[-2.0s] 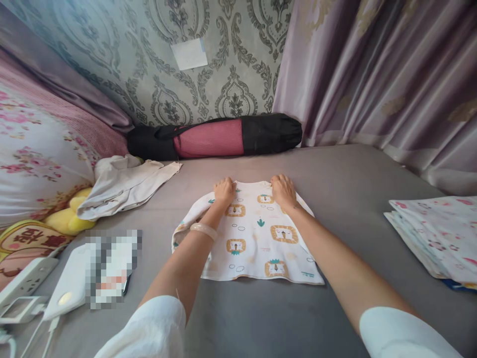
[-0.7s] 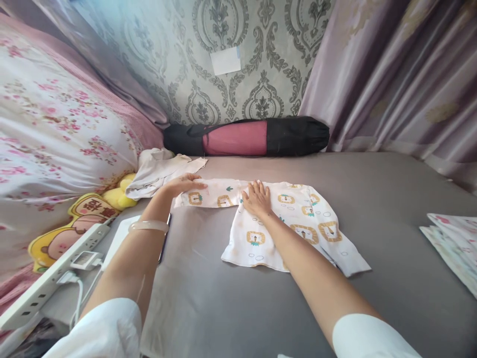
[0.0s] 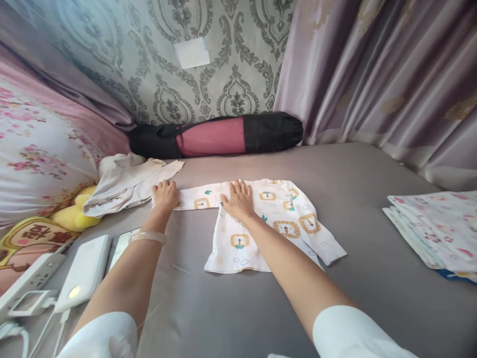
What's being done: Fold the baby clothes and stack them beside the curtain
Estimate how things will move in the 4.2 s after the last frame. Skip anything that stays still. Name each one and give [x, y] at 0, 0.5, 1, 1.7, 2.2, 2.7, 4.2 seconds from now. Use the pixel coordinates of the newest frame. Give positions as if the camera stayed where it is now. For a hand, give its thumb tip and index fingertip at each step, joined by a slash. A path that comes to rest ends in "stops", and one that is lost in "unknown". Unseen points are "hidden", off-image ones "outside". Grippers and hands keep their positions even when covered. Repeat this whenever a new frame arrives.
left hand: [176, 192]/[177, 187] [239, 198]/[237, 190] [246, 200]/[243, 195] [300, 189]/[304, 190] [293, 183]/[293, 183] [284, 192]/[288, 186] [292, 198]/[292, 186]
right hand: [223, 195]/[231, 184] [254, 188]/[248, 182] [305, 197]/[309, 204] [312, 204]/[316, 207] [348, 184]/[349, 187] [368, 173]/[367, 167] [299, 191]/[296, 181]

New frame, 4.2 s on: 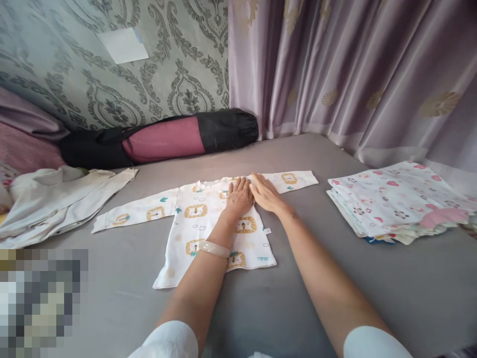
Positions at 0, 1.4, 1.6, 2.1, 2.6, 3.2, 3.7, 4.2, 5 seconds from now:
white lion-print baby shirt: [216, 224] [219, 223] [218, 223] [220, 222] [219, 221] [218, 224] [222, 218] [223, 217] [215, 226]
left hand: [251, 192]/[251, 180] [284, 272]/[271, 253] [272, 265]/[268, 256] [277, 256]/[276, 259] [269, 247]/[265, 251] [173, 262]/[170, 264] [80, 292]/[66, 295] [76, 288]/[66, 292] [180, 254]/[175, 271]
right hand: [254, 185]/[253, 175] [265, 198]/[258, 199] [263, 194]/[258, 196] [263, 191]/[258, 192] [263, 191]/[259, 191] [266, 237]/[278, 243] [265, 237]/[279, 248] [266, 237]/[281, 247] [227, 241]/[225, 233]

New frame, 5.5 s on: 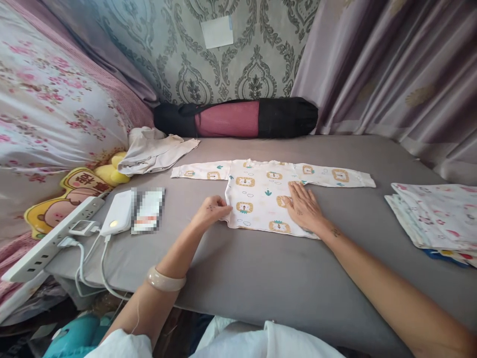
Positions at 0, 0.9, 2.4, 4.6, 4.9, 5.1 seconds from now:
left hand: [232, 208]/[226, 208] [228, 180]/[223, 176] [276, 185]/[276, 176] [301, 179]/[298, 169] stops
right hand: [284, 198]/[289, 184] [285, 198]/[289, 185] [280, 185]/[283, 175] [359, 183]/[364, 179] [349, 173]/[352, 169] [355, 158]/[356, 157]

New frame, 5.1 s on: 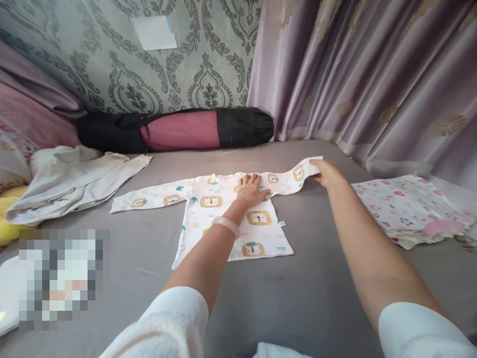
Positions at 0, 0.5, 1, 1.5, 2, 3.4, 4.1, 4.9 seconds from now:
left hand: [269, 190]/[263, 178] [271, 190]/[262, 175] [271, 191]/[261, 179] [248, 187]/[247, 173] [204, 187]/[207, 175] [203, 185]/[208, 180] [202, 186]/[208, 181] [214, 185]/[213, 177]
right hand: [309, 164]/[309, 162] [308, 136]/[300, 137] [268, 143]/[264, 144] [268, 148]/[264, 147] [242, 166]/[239, 162] [211, 188]/[218, 178] [240, 181]/[252, 173] [233, 183]/[236, 172]

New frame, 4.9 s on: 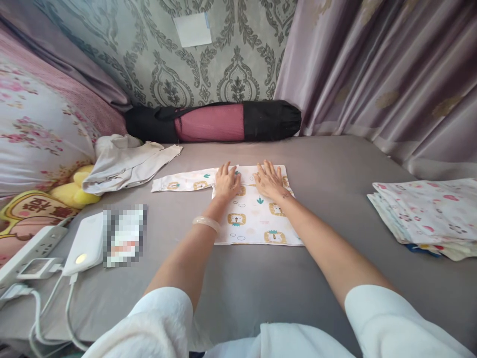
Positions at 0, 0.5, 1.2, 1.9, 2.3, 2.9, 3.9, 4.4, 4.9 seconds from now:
left hand: [239, 175]/[237, 168] [244, 180]/[245, 172] [242, 178]/[235, 170] [233, 176]/[229, 171] [226, 176]/[228, 171] [227, 176]/[229, 176] [227, 176]/[229, 175] [220, 175]/[223, 171] [211, 174]/[214, 170]
right hand: [257, 175]/[259, 165] [250, 176]/[254, 167] [271, 174]/[282, 167] [246, 177]/[253, 168] [237, 178]/[243, 168] [267, 171]/[277, 165] [270, 173]/[271, 165] [234, 180]/[233, 170] [222, 178]/[222, 170]

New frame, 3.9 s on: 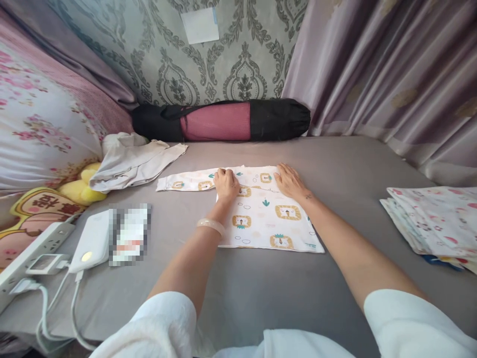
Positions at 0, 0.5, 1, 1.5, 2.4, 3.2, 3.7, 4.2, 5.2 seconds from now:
left hand: [231, 176]/[234, 175] [225, 175]/[227, 171] [216, 174]/[219, 170] [192, 177]/[193, 171] [171, 183]/[163, 177] unknown
right hand: [276, 174]/[278, 166] [239, 180]/[238, 171] [226, 178]/[227, 170] [226, 180]/[223, 173] [220, 181]/[221, 172] [213, 184]/[223, 171] [243, 160]/[239, 161] [286, 165]/[265, 167] [275, 174]/[274, 168]

